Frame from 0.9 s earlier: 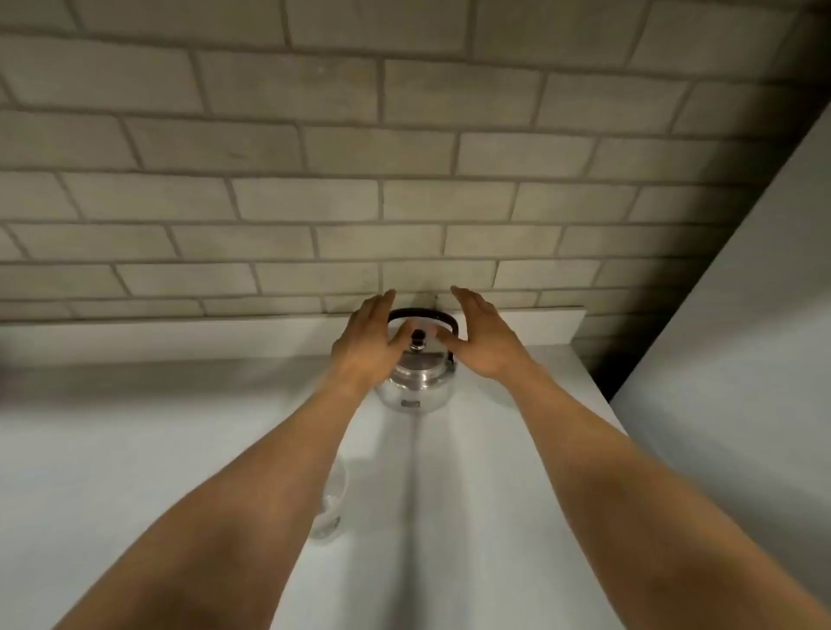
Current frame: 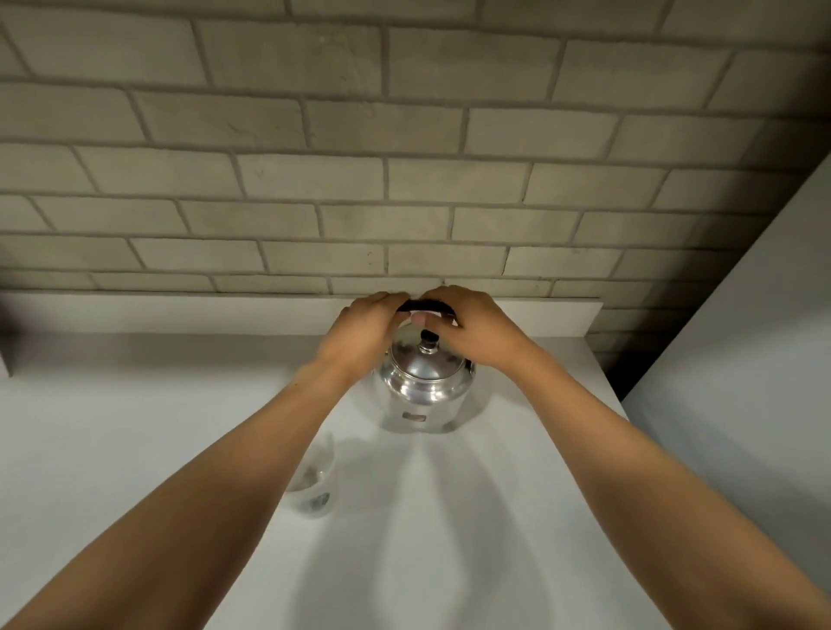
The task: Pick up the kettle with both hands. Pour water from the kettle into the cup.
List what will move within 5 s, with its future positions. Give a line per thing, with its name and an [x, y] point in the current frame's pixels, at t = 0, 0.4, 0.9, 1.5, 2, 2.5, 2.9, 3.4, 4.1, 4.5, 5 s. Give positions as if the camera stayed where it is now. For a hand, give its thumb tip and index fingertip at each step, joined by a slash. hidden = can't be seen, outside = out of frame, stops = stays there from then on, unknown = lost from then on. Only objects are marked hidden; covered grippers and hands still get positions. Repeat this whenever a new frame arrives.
silver metal kettle with black handle: [426, 373] [435, 424] [447, 456] [439, 454] [438, 443] [440, 435] [442, 428] [442, 429] [441, 425] stops
left hand: [403, 308]/[408, 301] [407, 377]/[401, 337] [448, 486]/[418, 413] [438, 466]/[394, 404] [424, 450]/[387, 395] [420, 440]/[390, 388] [417, 434]/[386, 383] [414, 434]/[387, 386] [410, 429]/[389, 383] [408, 426]/[387, 381] [402, 424]/[387, 380]
right hand: [417, 312]/[414, 310] [423, 345]/[426, 349] [420, 381]/[427, 374] [353, 389]/[363, 367] [312, 396]/[326, 375] [298, 396]/[310, 376] [294, 392]/[306, 376] [290, 396]/[303, 381] [289, 392]/[303, 376] [292, 386]/[301, 374] [284, 388]/[297, 376]

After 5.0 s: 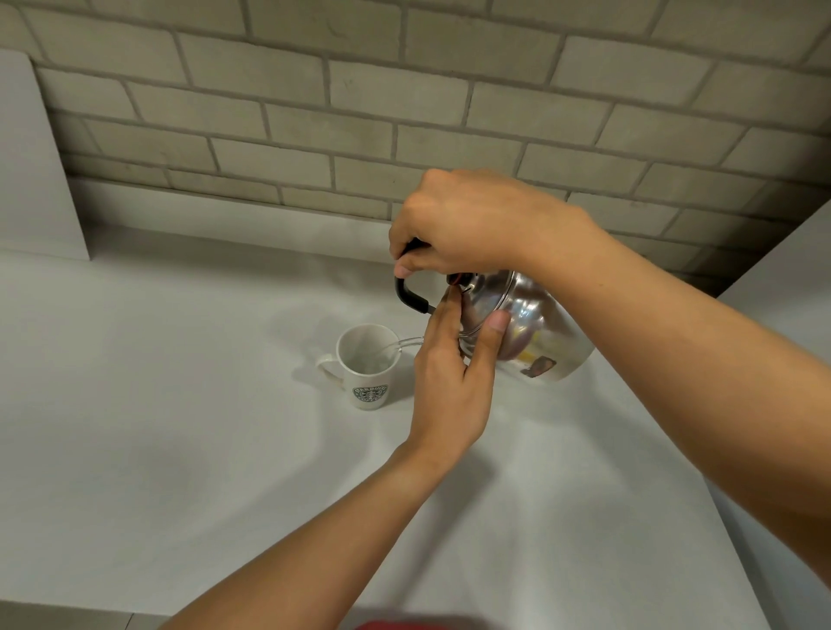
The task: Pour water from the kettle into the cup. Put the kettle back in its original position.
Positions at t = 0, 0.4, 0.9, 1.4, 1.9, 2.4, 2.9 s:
silver metal kettle with black handle: [515, 317] [508, 321] [502, 337] [499, 358] [501, 355] [474, 281] [459, 277]
left hand: [495, 306]/[473, 278] [485, 312]/[461, 282] [489, 334]/[462, 296] [471, 353]/[461, 342] [465, 297]/[473, 269] [444, 235]/[454, 221] [434, 231]/[443, 223]
right hand: [391, 265]/[399, 260] [386, 273]/[390, 267] [397, 273]/[400, 265] [475, 275]/[472, 262] [502, 290]/[502, 276] [515, 235]/[509, 228] [497, 243]/[490, 240]

